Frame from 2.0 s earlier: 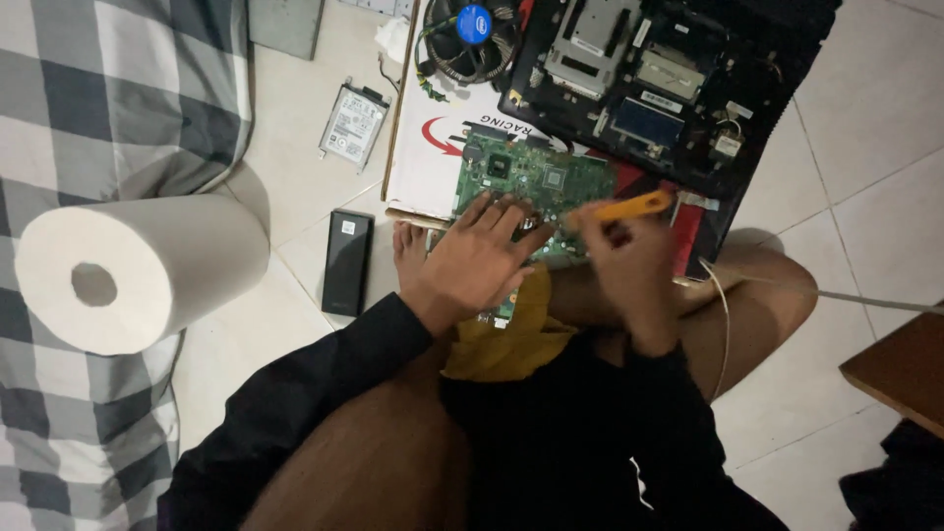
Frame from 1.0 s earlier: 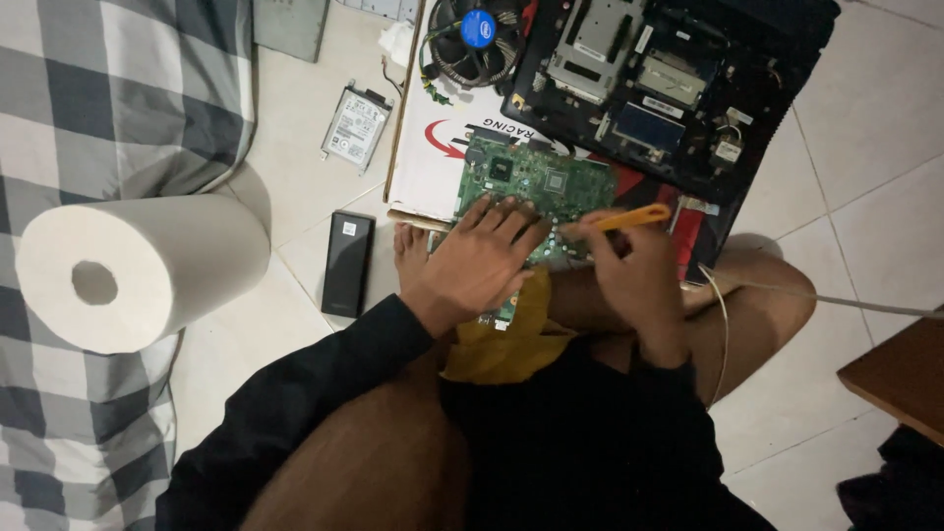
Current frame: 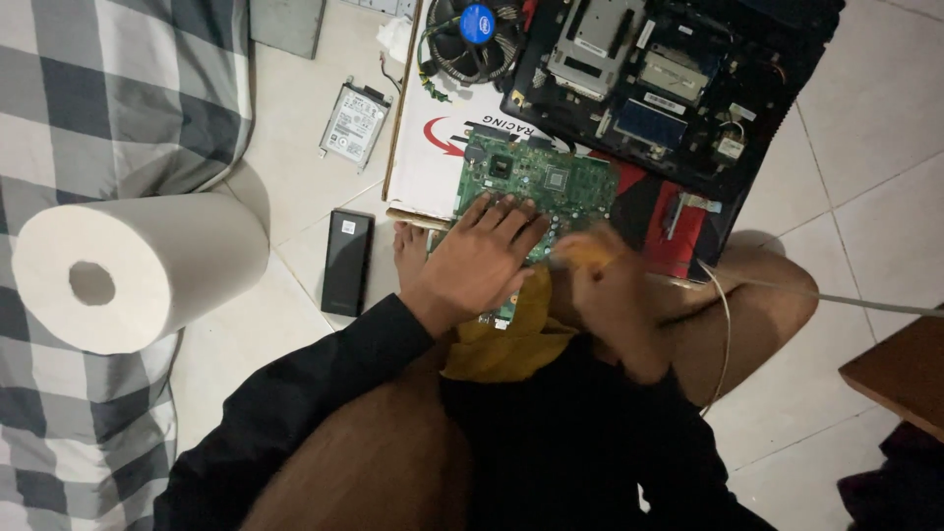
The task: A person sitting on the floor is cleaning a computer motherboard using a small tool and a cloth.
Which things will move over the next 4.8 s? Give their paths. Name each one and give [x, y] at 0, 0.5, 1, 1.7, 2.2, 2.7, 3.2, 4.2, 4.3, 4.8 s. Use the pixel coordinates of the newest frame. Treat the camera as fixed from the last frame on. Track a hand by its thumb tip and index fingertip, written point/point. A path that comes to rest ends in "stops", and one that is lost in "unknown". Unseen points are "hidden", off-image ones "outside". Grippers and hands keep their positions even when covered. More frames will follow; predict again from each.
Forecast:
small orange-handled brush: [584, 252] [621, 243] [627, 248] [618, 244] [612, 210] [619, 204] [596, 191] [583, 175] [571, 191] [563, 214]
left hand: [531, 268]/[542, 213] [531, 266]/[550, 220] [532, 263]/[552, 221] [537, 262]/[557, 219] [538, 260]/[560, 210] [548, 264]/[557, 209] [526, 255]/[517, 206] [510, 236]/[510, 206] [508, 236]/[510, 206] [501, 234]/[495, 197]
right hand: [563, 253]/[560, 252] [579, 246]/[578, 243] [590, 240]/[582, 236] [600, 240]/[581, 230] [582, 202]/[585, 200] [582, 191]/[582, 192] [569, 186]/[560, 185] [547, 173]/[522, 178] [544, 183]/[522, 190] [537, 206]/[514, 215]

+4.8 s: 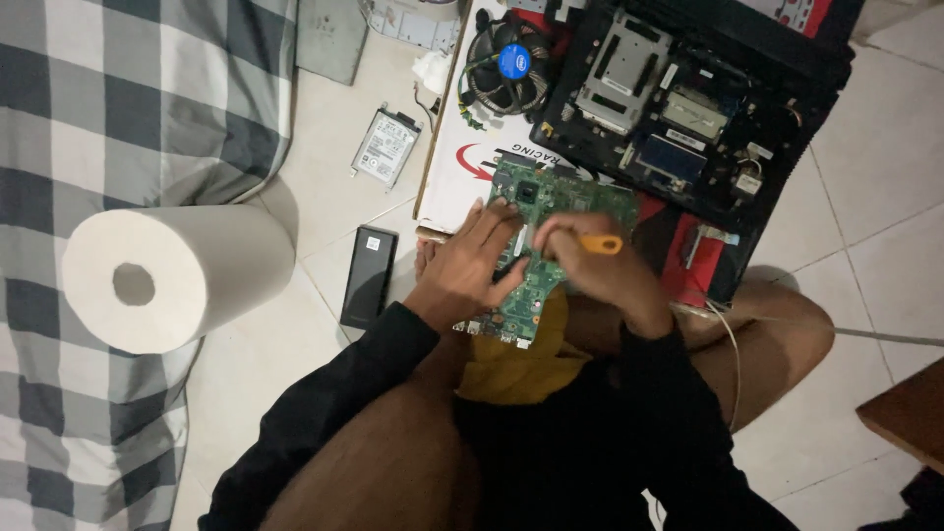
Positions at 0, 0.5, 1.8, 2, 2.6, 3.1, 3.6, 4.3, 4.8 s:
small orange-handled brush: [584, 240] [583, 250] [615, 228] [627, 222] [625, 221] [629, 227] [614, 235] [599, 235] [603, 210]
left hand: [523, 257]/[519, 222] [522, 266]/[515, 231] [521, 248]/[513, 220] [519, 248]/[513, 217] [525, 238]/[512, 224] stops
right hand: [559, 232]/[537, 240] [556, 244]/[534, 253] [588, 210]/[568, 206] [596, 214]/[573, 202] [589, 200]/[566, 212] [588, 206]/[567, 221] [578, 208]/[560, 226] [571, 200]/[555, 227] [574, 180]/[556, 199]

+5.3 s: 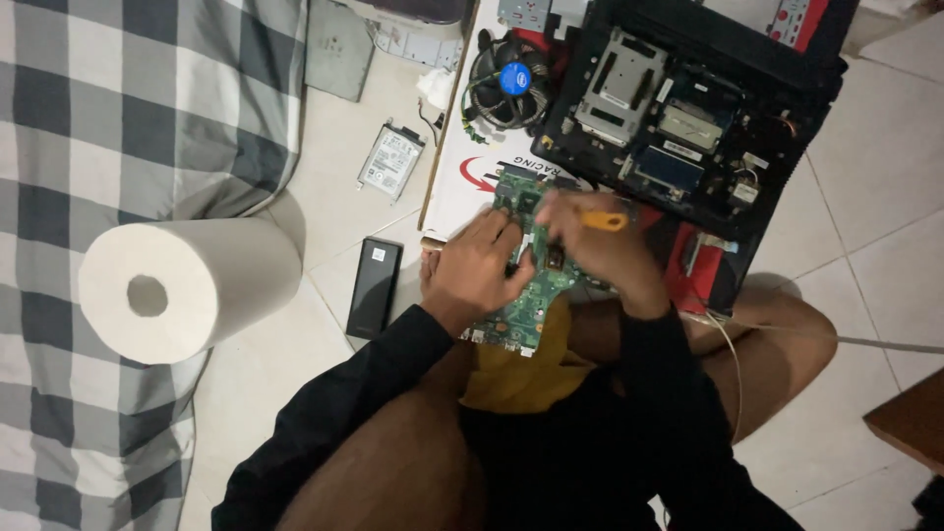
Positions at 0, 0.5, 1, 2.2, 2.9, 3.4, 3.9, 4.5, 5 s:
small orange-handled brush: [590, 218] [617, 231] [670, 252] [579, 351] [573, 337] [580, 315] [558, 300] [569, 302] [634, 267]
left hand: [525, 248]/[514, 238] [525, 247]/[514, 236] [526, 248]/[509, 237] [530, 267]/[516, 239] [511, 269]/[527, 238] [485, 252]/[530, 240] [484, 244]/[523, 246] [509, 264]/[528, 237] [509, 260]/[525, 226]
right hand: [555, 194]/[545, 221] [580, 208]/[565, 231] [626, 232]/[613, 244] [556, 339]/[544, 337] [549, 327]/[537, 312] [549, 311]/[543, 304] [531, 314]/[518, 298] [547, 296]/[536, 284] [611, 266]/[603, 243]

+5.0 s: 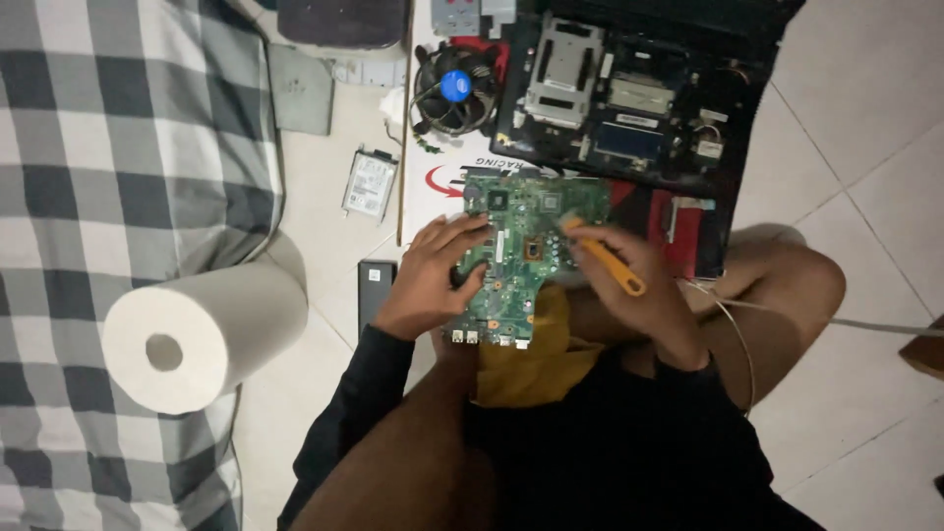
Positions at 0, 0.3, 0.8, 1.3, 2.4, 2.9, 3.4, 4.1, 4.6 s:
small orange-handled brush: [603, 255] [620, 244] [607, 247] [570, 240] [611, 240] [627, 259] [639, 249] [647, 235] [608, 226]
left hand: [485, 268]/[494, 233] [484, 264]/[493, 223] [486, 260]/[491, 221] [503, 265]/[492, 218] [503, 274]/[495, 215] stops
right hand: [581, 258]/[569, 237] [601, 246]/[593, 227] [596, 240]/[574, 234] [567, 224]/[548, 222] [613, 230]/[580, 228] [622, 255]/[591, 249] [631, 240]/[608, 246] [631, 223]/[611, 230] [594, 217]/[573, 219]

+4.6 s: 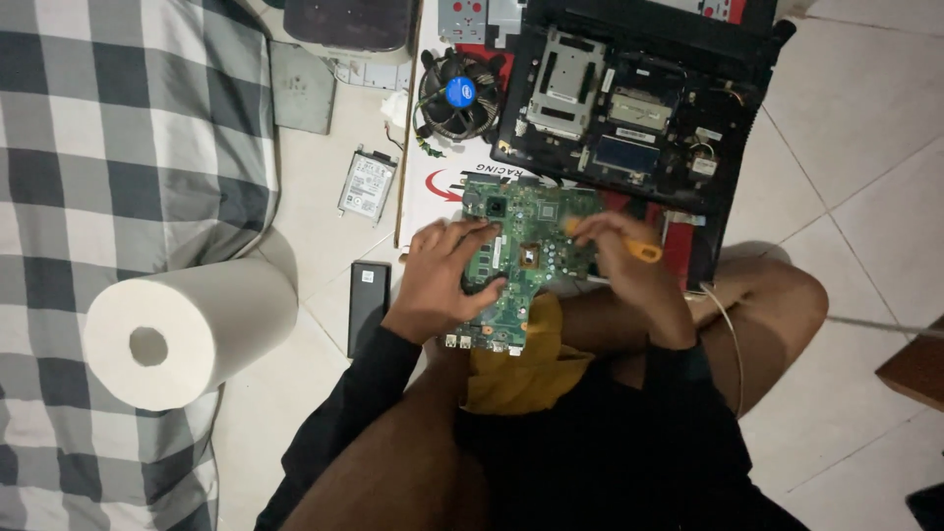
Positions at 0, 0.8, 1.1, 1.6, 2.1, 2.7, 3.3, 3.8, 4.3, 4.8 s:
small orange-handled brush: [617, 240] [588, 224] [586, 205] [538, 205] [529, 200] [590, 208] [577, 234] [573, 240] [583, 228] [565, 252]
left hand: [509, 281]/[502, 225] [509, 282]/[503, 226] [508, 282]/[504, 226] [509, 283]/[504, 226] [509, 282]/[506, 228] [508, 283]/[504, 225] [508, 283]/[502, 225] [509, 286]/[491, 232] [511, 286]/[491, 232] [496, 297]/[485, 280]
right hand: [603, 230]/[583, 232] [565, 222]/[542, 224] [562, 203]/[542, 205] [515, 208]/[500, 209] [509, 199]/[492, 198] [572, 203]/[550, 206] [557, 224]/[538, 231] [559, 230]/[538, 234] [562, 217]/[542, 222] [544, 255]/[527, 243]

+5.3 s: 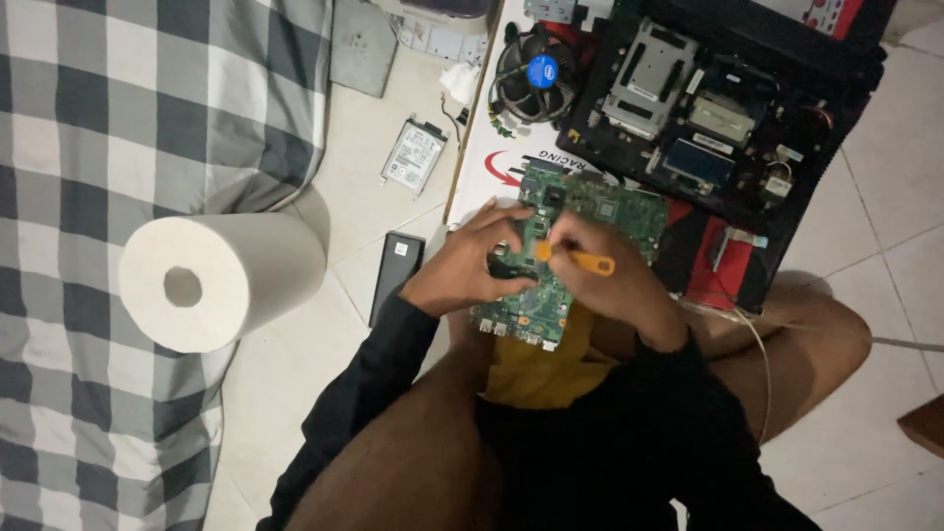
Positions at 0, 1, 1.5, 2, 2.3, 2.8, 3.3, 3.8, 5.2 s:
small orange-handled brush: [575, 258] [571, 240] [570, 236] [553, 230] [537, 234] [589, 217] [599, 247] [619, 216] [623, 217]
left hand: [535, 286]/[516, 257] [536, 286]/[539, 226] [533, 286]/[537, 236] [533, 287]/[534, 230] [532, 285]/[535, 228] [532, 285]/[538, 229] [529, 249]/[538, 220] [540, 252]/[538, 192] [550, 261]/[533, 186]
right hand: [553, 255]/[558, 247] [536, 245]/[551, 263] [531, 243]/[548, 263] [514, 239]/[559, 262] [511, 241]/[554, 265] [550, 215]/[571, 241] [574, 254]/[569, 236] [592, 215]/[590, 209] [601, 213]/[593, 211]

